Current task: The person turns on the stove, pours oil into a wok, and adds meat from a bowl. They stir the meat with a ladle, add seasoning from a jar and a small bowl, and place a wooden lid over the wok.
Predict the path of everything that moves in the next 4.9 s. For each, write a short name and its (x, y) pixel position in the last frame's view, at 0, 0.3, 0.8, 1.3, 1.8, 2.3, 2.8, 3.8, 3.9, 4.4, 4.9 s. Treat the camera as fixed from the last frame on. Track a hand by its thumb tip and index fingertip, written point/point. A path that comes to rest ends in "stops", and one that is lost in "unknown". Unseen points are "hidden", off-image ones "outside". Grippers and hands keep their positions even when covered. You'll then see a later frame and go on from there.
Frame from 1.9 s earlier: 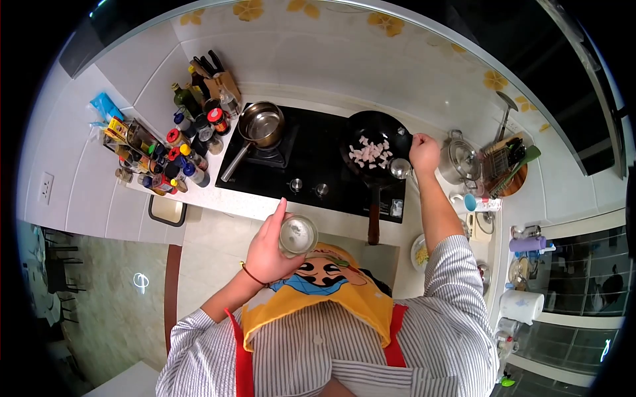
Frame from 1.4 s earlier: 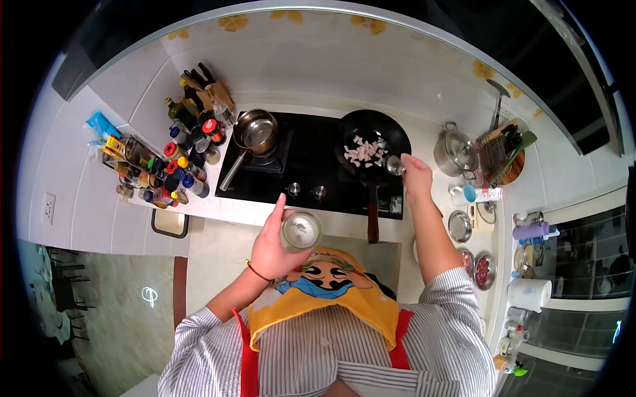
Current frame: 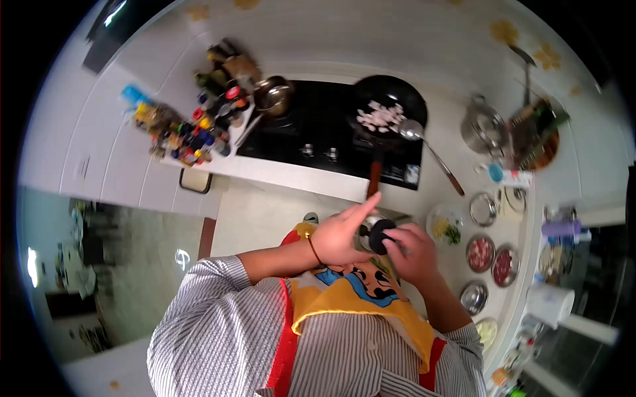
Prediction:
small glass seasoning jar: (368, 236) (297, 211) (174, 112) (208, 102) (211, 109) (214, 115) stops
black jar lid: (383, 236) (301, 212) (174, 105) (210, 100) (211, 106) (212, 113) stops
steel ladle with wooden handle: (434, 154) (434, 154) (434, 154) (434, 154) (434, 154) (434, 153) (424, 130) (391, 111) (386, 109) (380, 117) (375, 121)
left hand: (370, 253)/(378, 193) (303, 224)/(289, 171) (180, 110)/(164, 93) (212, 111)/(209, 104) (220, 115)/(216, 110) (217, 134)/(218, 129) (267, 289)/(263, 285) (358, 181)/(361, 193) stops
right hand: (392, 242)/(393, 235) (305, 213)/(302, 199) (257, 204)/(258, 201) (258, 211)/(261, 203) (295, 222)/(305, 215) (456, 189)/(465, 179) (454, 158)/(458, 155) (407, 138)/(409, 131) (401, 136)/(403, 129) (407, 142)/(409, 135) (403, 142)/(406, 134)

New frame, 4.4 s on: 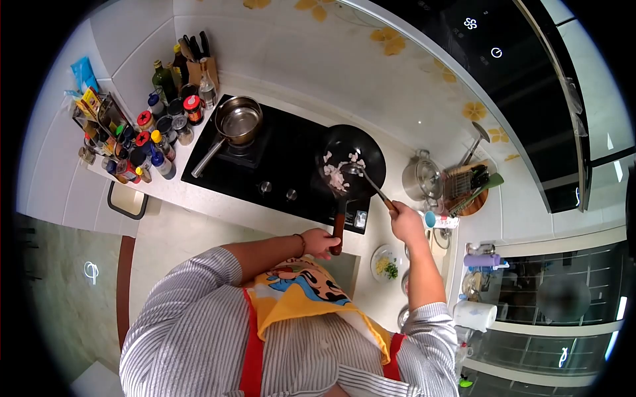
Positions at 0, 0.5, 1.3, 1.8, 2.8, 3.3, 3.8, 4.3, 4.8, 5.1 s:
steel ladle with wooden handle: (373, 186) (369, 190) (371, 189) (374, 174) (364, 181) (382, 179) (382, 194) (369, 173) (380, 182) (371, 172)
right hand: (394, 213)/(394, 205) (394, 214)/(394, 205) (394, 213)/(395, 205) (385, 200)/(388, 195) (385, 204)/(385, 201) (397, 203)/(399, 199) (409, 213)/(411, 208) (387, 198)/(387, 195) (402, 204)/(403, 202) (386, 195)/(387, 193)

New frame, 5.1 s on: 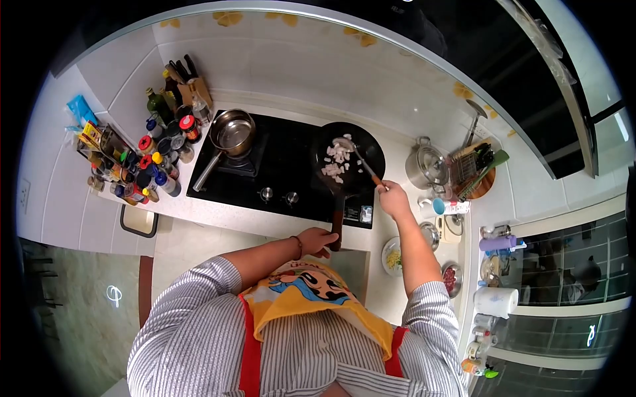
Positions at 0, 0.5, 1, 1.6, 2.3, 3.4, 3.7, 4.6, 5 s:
steel ladle with wooden handle: (365, 164) (371, 174) (374, 180) (355, 166) (365, 175) (368, 170) (361, 172) (384, 183) (369, 174)
right hand: (381, 185)/(383, 183) (395, 194)/(397, 190) (397, 193)/(398, 189) (379, 188)/(381, 184) (391, 192)/(389, 186) (386, 191)/(388, 188) (385, 191)/(384, 188) (409, 202)/(408, 199) (393, 192)/(392, 187)

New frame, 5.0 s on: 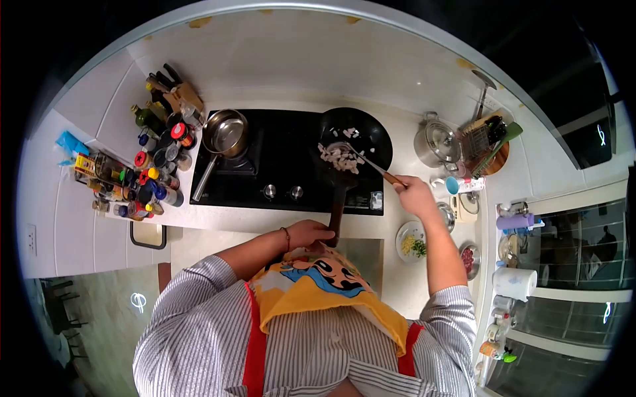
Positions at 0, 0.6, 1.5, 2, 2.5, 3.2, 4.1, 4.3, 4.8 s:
steel ladle with wooden handle: (372, 164) (377, 163) (382, 163) (371, 151) (382, 173) (381, 166) (373, 156) (381, 166) (379, 157)
left hand: (331, 234)/(331, 238) (303, 196)/(294, 187) (338, 228)/(338, 235) stops
right hand: (399, 182)/(397, 177) (401, 186)/(399, 180) (403, 184)/(399, 179) (392, 177)/(390, 170) (418, 196)/(416, 188) (407, 185)/(404, 179) (398, 180)/(398, 175) (406, 185)/(404, 181) (406, 183)/(403, 177)

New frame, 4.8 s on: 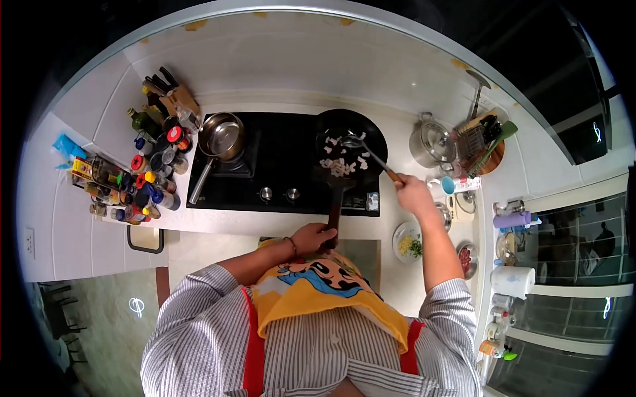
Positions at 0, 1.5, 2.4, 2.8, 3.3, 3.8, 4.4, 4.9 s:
steel ladle with wooden handle: (375, 158) (385, 178) (376, 160) (395, 178) (373, 160) (385, 169) (387, 166) (373, 169)
right hand: (402, 183)/(399, 177) (415, 197)/(413, 188) (397, 186)/(398, 182) (426, 193)/(427, 185) (400, 182)/(400, 176) (411, 191)/(412, 185) (411, 185)/(413, 180) (404, 184)/(404, 181)

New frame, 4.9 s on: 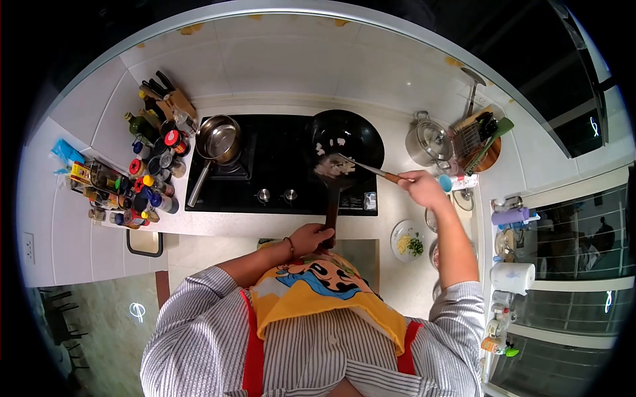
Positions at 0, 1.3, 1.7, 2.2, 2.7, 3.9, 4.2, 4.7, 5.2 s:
steel ladle with wooden handle: (369, 168) (372, 151) (376, 162) (384, 162) (368, 153) (368, 158) (374, 161) (375, 154) (383, 180)
right hand: (400, 182)/(400, 179) (392, 178)/(393, 174) (399, 183)/(398, 177) (402, 181)/(402, 176) (392, 179)/(390, 175) (390, 184)/(389, 179) (394, 187)/(393, 182) (392, 183)/(392, 179) (412, 196)/(410, 190)

